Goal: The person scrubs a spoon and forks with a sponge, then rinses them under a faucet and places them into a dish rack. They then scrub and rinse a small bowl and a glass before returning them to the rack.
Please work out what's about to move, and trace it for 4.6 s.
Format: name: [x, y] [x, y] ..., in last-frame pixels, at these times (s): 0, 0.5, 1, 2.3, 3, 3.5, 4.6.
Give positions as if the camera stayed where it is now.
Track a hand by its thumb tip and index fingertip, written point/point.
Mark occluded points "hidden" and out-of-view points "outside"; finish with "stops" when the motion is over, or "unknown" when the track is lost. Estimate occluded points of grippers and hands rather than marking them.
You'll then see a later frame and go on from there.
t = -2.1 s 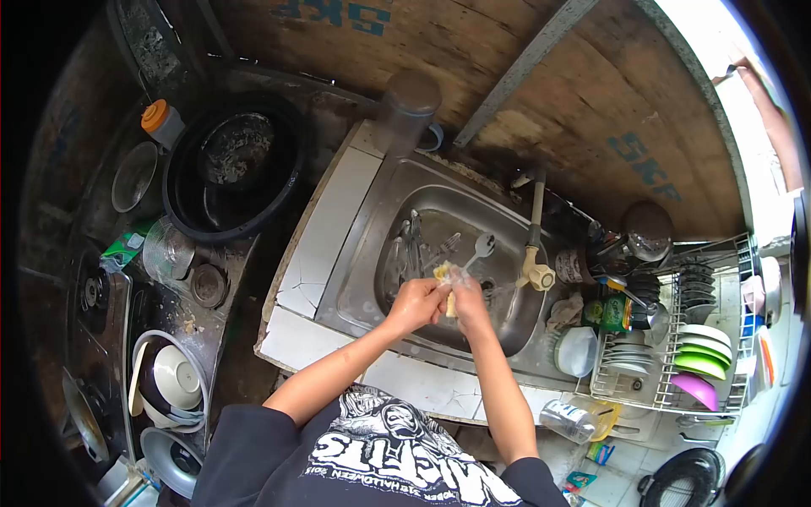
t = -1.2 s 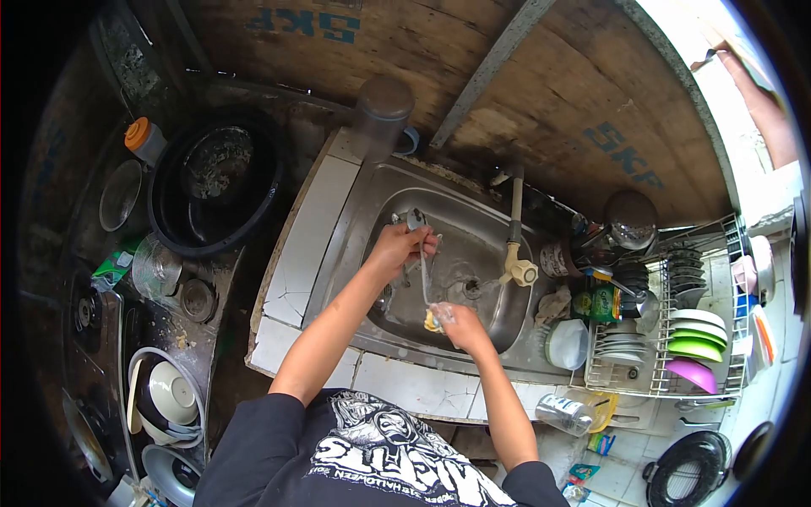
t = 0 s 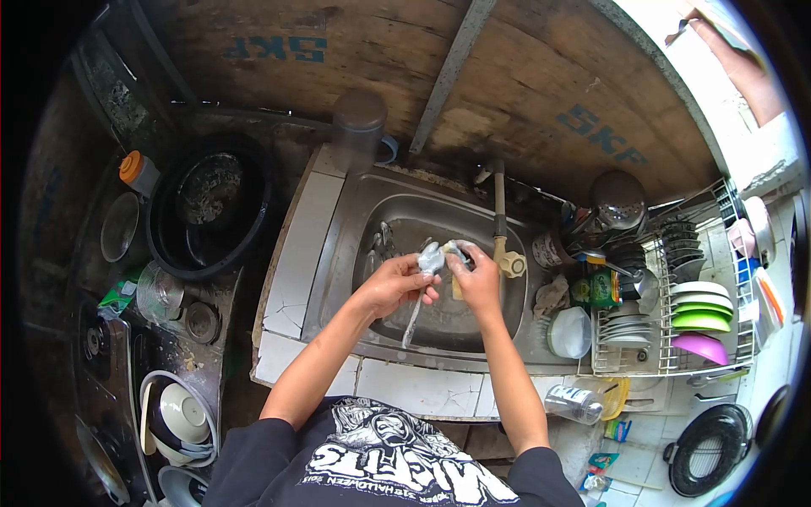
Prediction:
yellow and green sponge: [457, 262] [435, 261] [436, 262] [454, 255] [458, 262] [485, 247] [509, 244]
metal spoon: [418, 302] [399, 287] [401, 294] [414, 289] [432, 290] [463, 271] [465, 265]
left hand: [429, 273]/[435, 264] [411, 263]/[416, 275] [422, 267]/[425, 283] [424, 279]/[426, 294] [449, 273]/[444, 291] [450, 288]/[453, 282] [463, 274]/[468, 289]
right hand: [452, 256]/[455, 244] [430, 259]/[437, 247] [431, 277]/[430, 271] [453, 267]/[451, 250] [480, 228]/[464, 238] [507, 232]/[487, 236] [532, 233]/[525, 228]

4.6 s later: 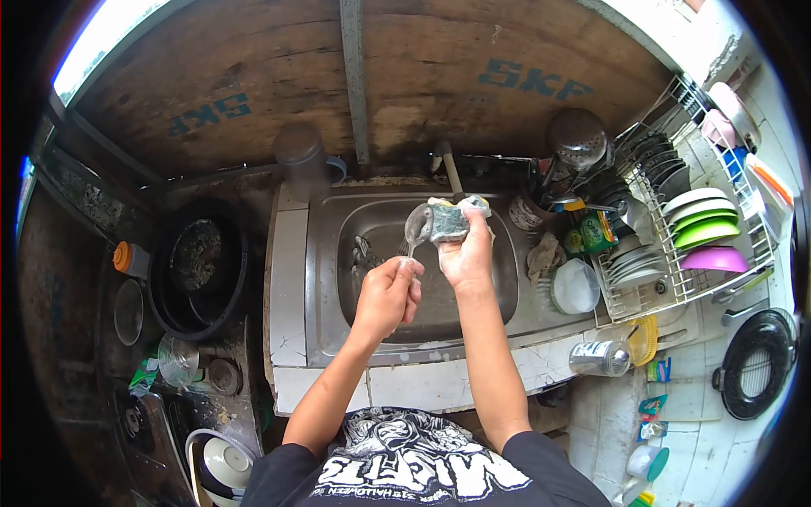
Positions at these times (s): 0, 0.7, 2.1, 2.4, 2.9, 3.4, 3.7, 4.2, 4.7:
yellow and green sponge: [451, 219] [441, 225] [435, 251] [447, 241] [515, 291] [577, 283] stops
metal spoon: [411, 253] [410, 260] [431, 245] [447, 254] [389, 240] [462, 287] [461, 280] [459, 277] [453, 269]
left hand: [410, 263]/[422, 276] [410, 269]/[422, 281] [427, 250]/[434, 270] [431, 213]/[436, 221] [371, 210]/[372, 214] [447, 275]/[447, 271] [459, 271]/[458, 266] [457, 277]/[455, 278] [440, 279]/[440, 277]
right hand: [471, 201]/[463, 199] [440, 235]/[446, 209] [435, 234]/[422, 235] [436, 229]/[426, 232] [502, 291]/[502, 296] [551, 269]/[559, 265] [472, 284]/[470, 281] [468, 280]/[466, 284] [440, 265]/[438, 262]

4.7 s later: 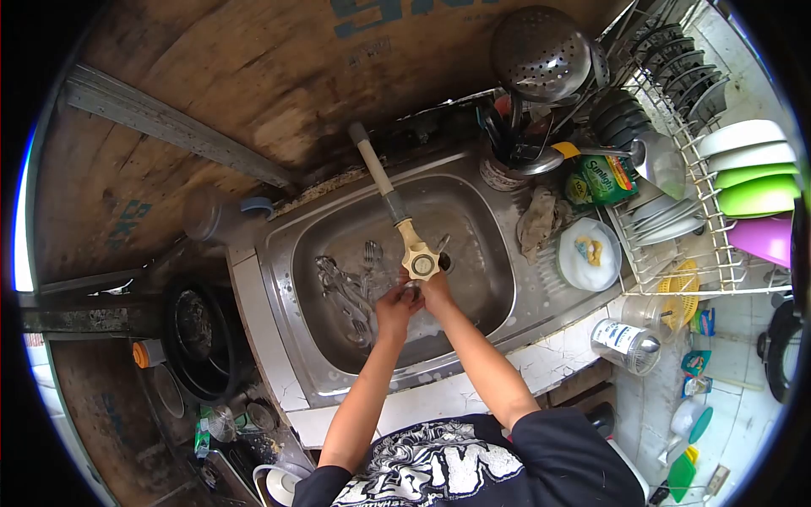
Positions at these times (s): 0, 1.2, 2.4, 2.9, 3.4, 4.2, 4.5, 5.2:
metal spoon: [427, 267] [421, 292] [452, 251] [432, 285] [460, 270] [410, 293] [417, 330] [641, 370]
left hand: [410, 291]/[411, 284] [411, 301]/[411, 302] [429, 278]/[432, 276] [413, 288]/[427, 287] [394, 255]/[409, 255] [409, 306]/[411, 311] [414, 344]/[414, 350] [364, 328]/[360, 321]
right hand: [412, 264]/[410, 259] [439, 245]/[438, 247] [446, 251]/[440, 245] [444, 264]/[433, 264] [464, 246]/[455, 243] [409, 268]/[404, 268] [421, 308]/[420, 311] [653, 388]/[651, 383]

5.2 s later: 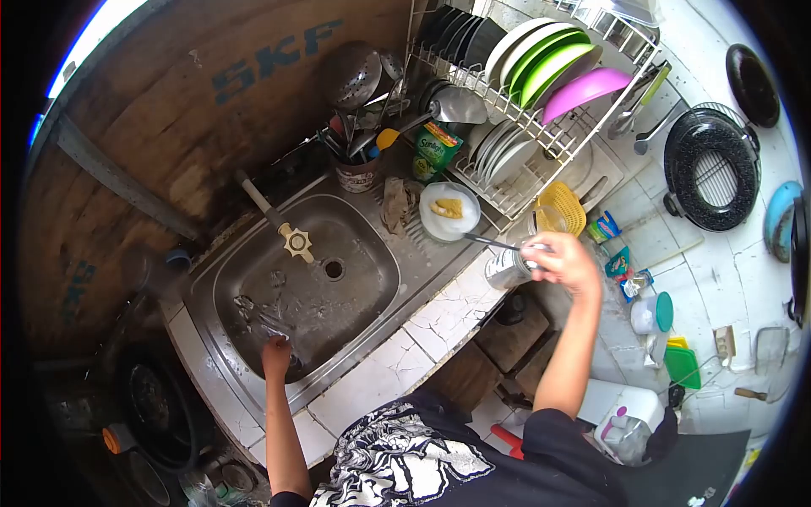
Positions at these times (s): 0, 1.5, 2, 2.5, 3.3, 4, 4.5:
yellow and green sponge: [447, 208] [441, 209] [459, 206] [458, 205] [286, 295] [276, 315] [270, 317]
metal fork: hidden [231, 318] [295, 329] [297, 326] [283, 337] [273, 342] [269, 333]
left hand: [287, 342]/[283, 339] [205, 300]/[211, 300] [290, 326]/[293, 322] [297, 330]/[292, 318] [286, 343]/[289, 332] [283, 354]/[277, 345] [279, 348]/[269, 334]
right hand: [526, 252]/[526, 253] [442, 220]/[437, 200] [457, 190]/[453, 189] [460, 189]/[457, 195] [305, 316]/[288, 310] [287, 324]/[277, 311] [271, 293]/[265, 307]

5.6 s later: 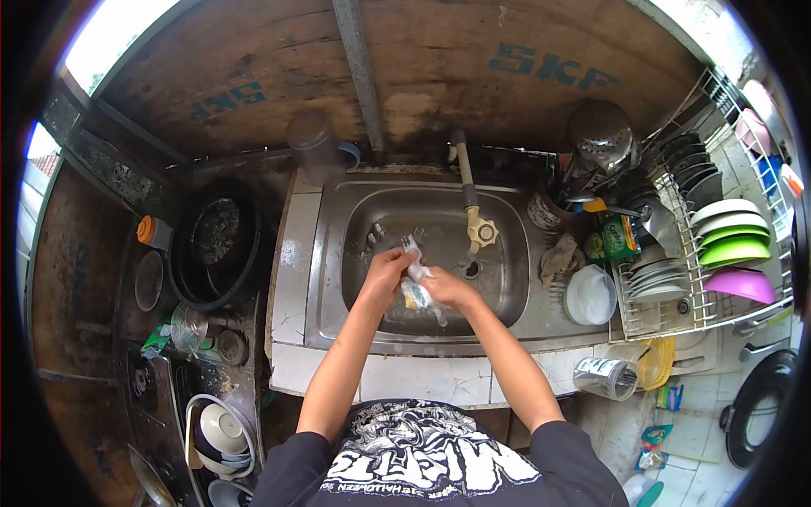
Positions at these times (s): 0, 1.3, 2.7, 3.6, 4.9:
yellow and green sponge: [418, 290] [497, 300] [594, 296] stops
metal fork: [422, 275] [409, 275] [501, 251] [430, 271] [545, 245]
left hand: [413, 250]/[420, 256] [407, 281]/[409, 276] [487, 259]/[490, 266] [410, 289]/[409, 290] [481, 250]/[475, 250]
right hand: [410, 270]/[403, 281] [502, 294]/[501, 291] [522, 234]/[517, 231] [456, 243]/[453, 241] [571, 243]/[572, 235]

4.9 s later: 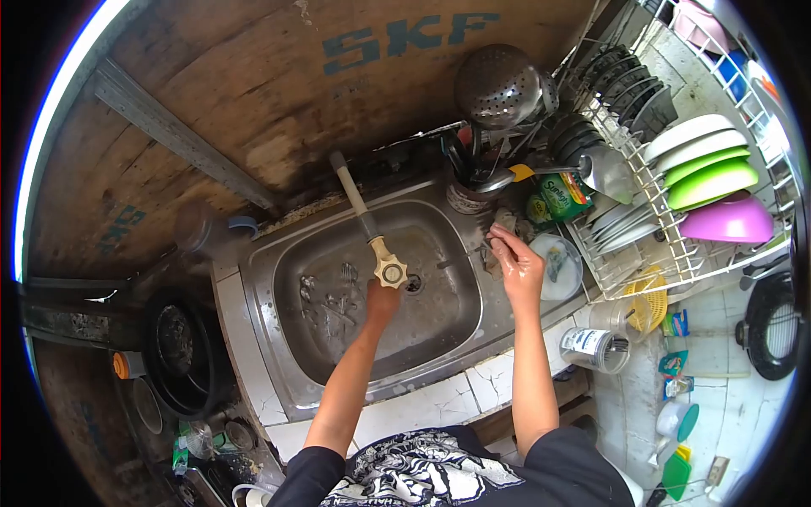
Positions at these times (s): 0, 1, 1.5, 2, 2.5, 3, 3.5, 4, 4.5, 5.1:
metal fork: hidden hidden [317, 330] [369, 336] [382, 303] [423, 286] [396, 291] [372, 337] [331, 348] [323, 366]
left hand: [406, 274]/[401, 276] [337, 333]/[330, 330] [316, 334]/[312, 332] [361, 355]/[362, 350] [369, 329]/[370, 319] [417, 303]/[423, 301] [382, 305]/[387, 302] [364, 347]/[368, 347] [348, 381]/[346, 373] [322, 382]/[334, 381]
right hand: [498, 242]/[496, 232] [652, 351]/[662, 338] [553, 266]/[552, 256] [404, 329]/[402, 334] [403, 274]/[402, 271] [433, 271]/[430, 268] [415, 267]/[412, 267] [413, 277]/[409, 275] [533, 271]/[552, 249] [569, 246]/[554, 247]

